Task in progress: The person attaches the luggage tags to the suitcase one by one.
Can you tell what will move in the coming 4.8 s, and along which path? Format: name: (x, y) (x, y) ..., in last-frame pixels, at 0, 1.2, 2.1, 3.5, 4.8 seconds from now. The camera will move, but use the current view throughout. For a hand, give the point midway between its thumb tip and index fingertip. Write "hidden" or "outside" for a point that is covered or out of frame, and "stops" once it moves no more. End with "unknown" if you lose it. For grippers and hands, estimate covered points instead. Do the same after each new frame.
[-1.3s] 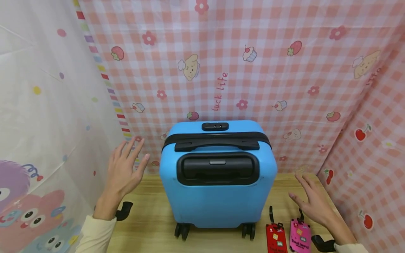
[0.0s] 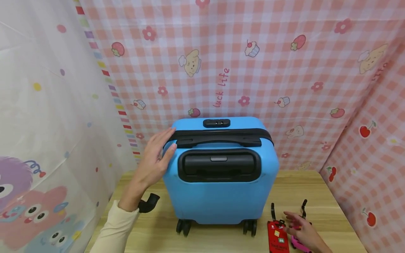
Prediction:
red luggage tag: (278, 237) (276, 235) (273, 234) (276, 214) (294, 173)
right hand: (278, 216) (272, 219) (268, 219) (273, 195) (292, 151)

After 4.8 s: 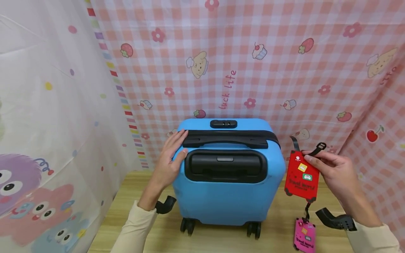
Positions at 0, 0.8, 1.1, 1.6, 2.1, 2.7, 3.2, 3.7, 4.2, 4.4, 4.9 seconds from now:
red luggage tag: (302, 176) (274, 173) (256, 178) (237, 188) (226, 183) (218, 179) (217, 179) (215, 178) (215, 176) (213, 175) (211, 177)
right hand: (298, 154) (270, 150) (253, 153) (234, 163) (221, 159) (214, 156) (214, 158) (213, 158) (214, 159) (214, 160) (213, 156)

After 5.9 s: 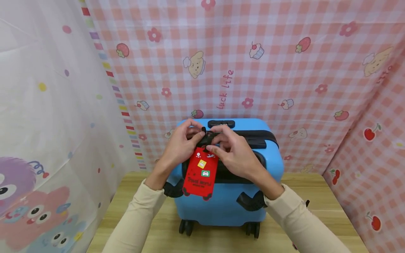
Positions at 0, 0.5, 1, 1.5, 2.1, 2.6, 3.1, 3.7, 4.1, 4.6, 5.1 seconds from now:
left hand: (203, 130) (203, 132) (205, 133) (206, 136) (204, 134) (202, 133) (202, 134) (201, 135) (202, 137) (203, 140) (205, 141)

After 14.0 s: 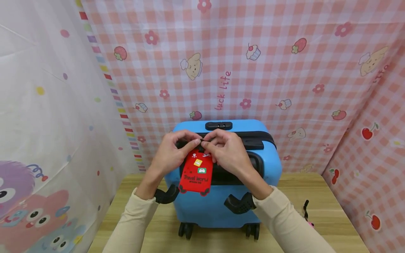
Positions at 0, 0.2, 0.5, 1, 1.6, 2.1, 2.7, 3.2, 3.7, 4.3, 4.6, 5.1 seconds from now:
pink luggage tag: (311, 225) (311, 225) (311, 225) (311, 225) (311, 225) (311, 225) (311, 225) (311, 225) (311, 225) (301, 236) (297, 235) (295, 234)
left hand: (200, 140) (198, 140) (193, 140) (190, 140) (189, 141) unknown
right hand: (202, 142) (202, 141) (203, 141) (206, 139) (260, 151) (297, 167) (308, 199) (303, 211) (297, 214) (297, 217) (295, 218) (293, 219)

